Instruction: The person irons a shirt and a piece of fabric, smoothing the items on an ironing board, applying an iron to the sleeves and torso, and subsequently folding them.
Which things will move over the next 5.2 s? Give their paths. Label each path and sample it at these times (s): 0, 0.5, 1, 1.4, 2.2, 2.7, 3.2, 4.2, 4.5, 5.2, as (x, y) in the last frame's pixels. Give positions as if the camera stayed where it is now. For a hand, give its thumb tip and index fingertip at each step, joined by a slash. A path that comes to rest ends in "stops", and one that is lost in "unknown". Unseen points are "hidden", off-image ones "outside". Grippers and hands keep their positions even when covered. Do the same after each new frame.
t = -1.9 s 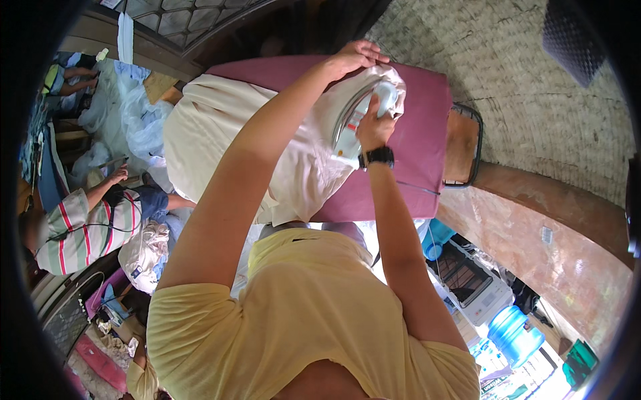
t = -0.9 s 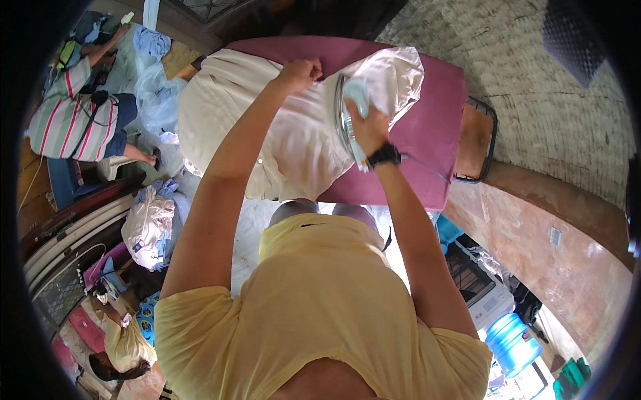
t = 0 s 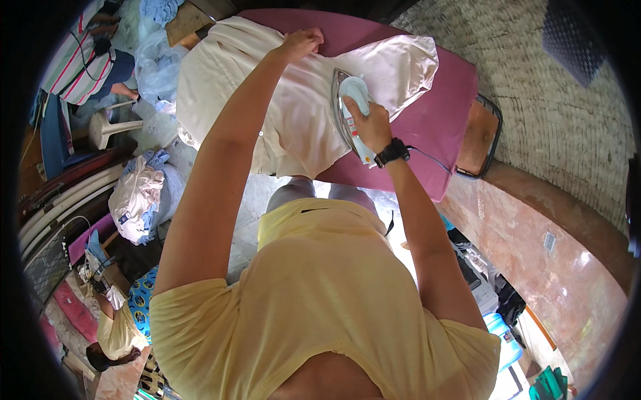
white and light blue clothes iron: (355, 114) (368, 157) (376, 105) (367, 126) (374, 71) (358, 62) (355, 59) (366, 99) (368, 73) (354, 140)
cream short-sleeved polo shirt: (290, 102) (295, 100) (301, 95) (317, 96) (292, 93) (287, 94) (285, 94) (289, 97) stops
left hand: (314, 42)/(319, 43) (318, 36)/(318, 44) (354, 32)/(346, 31) (412, 47)/(406, 40) (318, 57)/(318, 52) (323, 35)/(320, 40) (320, 31)/(320, 35) (325, 31)/(319, 39) stops
right hand: (346, 93)/(352, 103) (361, 153)/(370, 153) (377, 84)/(373, 98) (364, 112)/(359, 123) (365, 56)/(369, 68) (351, 47)/(355, 61) (351, 43)/(354, 66) (367, 73)/(369, 81) (370, 50)/(368, 69) (346, 141)/(353, 145)

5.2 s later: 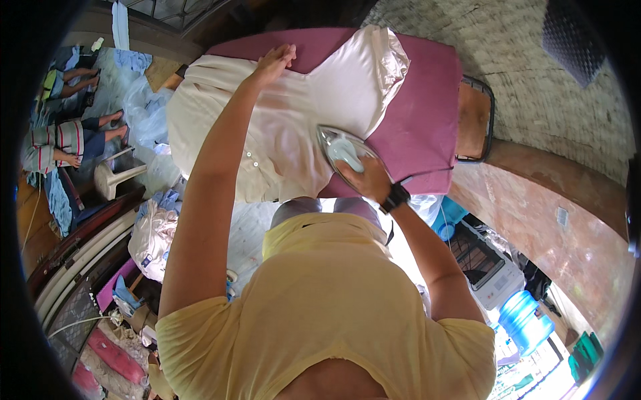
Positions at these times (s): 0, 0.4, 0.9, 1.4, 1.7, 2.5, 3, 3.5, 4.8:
white and light blue clothes iron: (347, 157) (352, 83) (470, 149) (476, 134) (480, 130) (481, 136) stops
cream short-sleeved polo shirt: (278, 125) (278, 123) (288, 121) (271, 119) (271, 119) (282, 126) (226, 122) (285, 100) (460, 263)
left hand: (294, 48)/(292, 58) (299, 59)/(293, 56) (289, 70)/(288, 63) (235, 130)/(231, 124) (198, 185)/(190, 183) (261, 64)/(266, 54) (178, 36)/(177, 35) (140, 92)/(143, 79) (397, 8)/outside
right hand: (339, 159)/(348, 160) (342, 59)/(348, 80) (472, 127)/(469, 136) (486, 103)/(484, 125) (484, 103)/(495, 118) (258, 205)/(268, 199) (309, 216)/(307, 214) (411, 87)/(429, 84) (507, 369)/(513, 360)

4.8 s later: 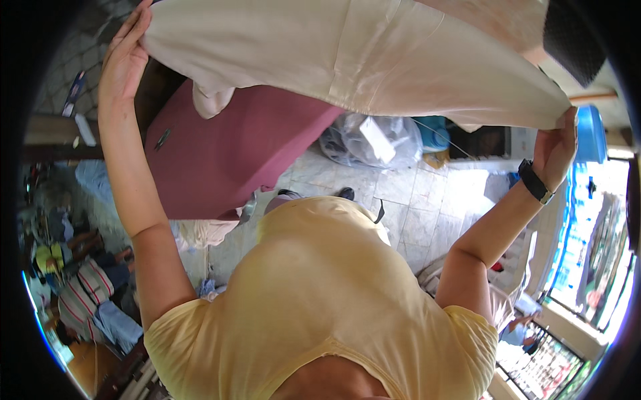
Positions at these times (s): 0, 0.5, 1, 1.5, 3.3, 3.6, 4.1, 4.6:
cream short-sleeved polo shirt: (351, 55) (515, 147) (521, 208) (528, 251) (517, 358) (513, 351) (495, 324) (493, 327)
left hand: (139, 17)/(148, 4) (455, 4)/outside (550, 106)/(556, 109) (559, 180)/(565, 180) (536, 370)/(534, 372) (526, 353)/(524, 355) (507, 324)/(505, 327) (499, 318)/(500, 328)
right hand: (573, 114)/(565, 99) (566, 248)/(575, 246) (531, 313)/(533, 315) (491, 329)/(491, 332) (497, 372)/(493, 376) (505, 327)/(506, 331) (494, 287)/(492, 290) (484, 262)/(474, 268)

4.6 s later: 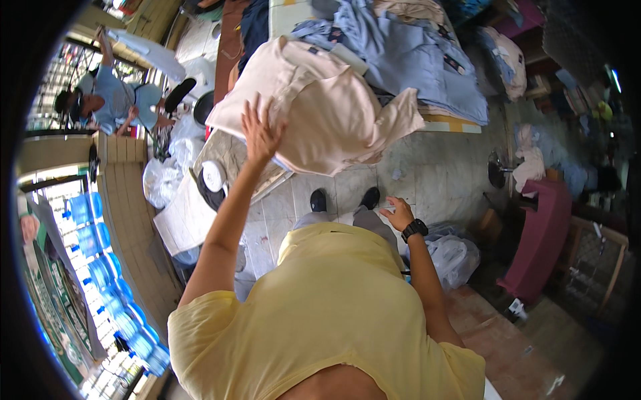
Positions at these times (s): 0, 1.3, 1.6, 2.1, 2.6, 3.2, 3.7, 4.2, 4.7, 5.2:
cream short-sleeved polo shirt: (316, 105) (472, 119) hidden hidden hidden hidden hidden hidden hidden hidden
wrinkled cream polo shirt with tag: hidden (528, 163) (528, 163) (528, 163) (531, 166) (546, 164) (573, 177) (579, 205) (574, 230) (529, 238)
left hand: (279, 120)/(263, 99) (500, 163)/(502, 158) (517, 161)/(519, 159) (529, 163)/(530, 160) (528, 163)/(529, 163) (547, 161)/(549, 156) (531, 165)/(524, 156) (530, 161)/(526, 150) (561, 192)/(564, 192) (563, 214)/(565, 215)
right hand: (379, 212)/(386, 197) (490, 236)/(487, 237) (520, 220)/(518, 221) (552, 209)/(553, 209) (555, 179)/(555, 178) (555, 168)/(555, 170) (583, 185)/(581, 184) (593, 223)/(590, 224) (588, 260)/(585, 260) (535, 274)/(532, 282)

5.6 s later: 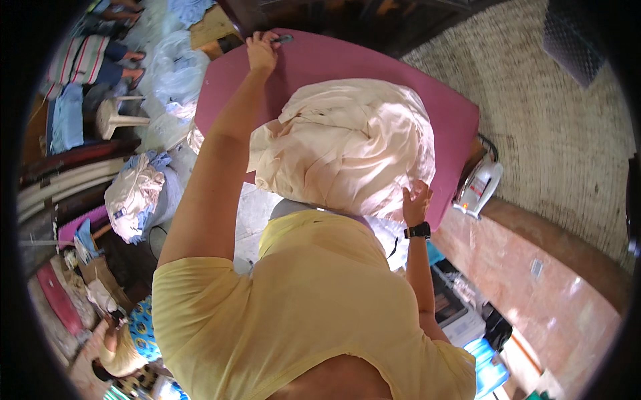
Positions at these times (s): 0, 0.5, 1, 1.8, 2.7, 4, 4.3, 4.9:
wrinkled cream polo shirt with tag: (351, 148) (356, 145) (349, 148) (353, 151) (348, 144) (348, 147) (328, 128) (324, 130)
left hand: (278, 45)/(279, 36) (295, 129)/(294, 121) (309, 135)/(308, 121) (404, 111)/(405, 110) (269, 142)/(265, 131) (208, 182)/(199, 171) (179, 204)/(174, 181) unknown
right hand: (404, 191)/(419, 181) (414, 190)/(420, 188) (417, 145)/(424, 135) (406, 120)/(407, 112) (421, 170)/(423, 169) (513, 135)/(522, 130) (534, 59)/(529, 45) unknown

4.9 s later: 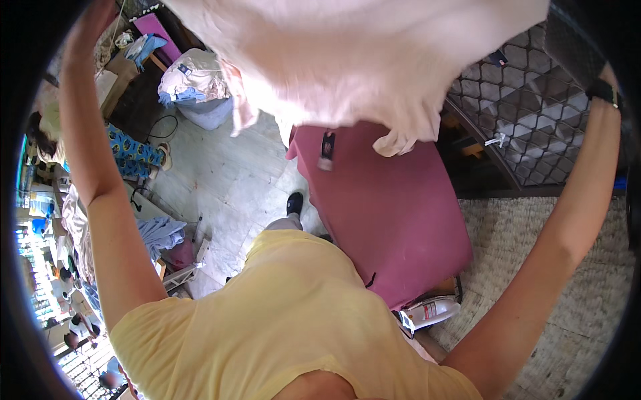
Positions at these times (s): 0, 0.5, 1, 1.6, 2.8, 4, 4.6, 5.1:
wrinkled cream polo shirt with tag: (396, 175) (398, 172) (383, 198) (374, 190) (387, 197) (406, 217) (402, 218) (392, 198)

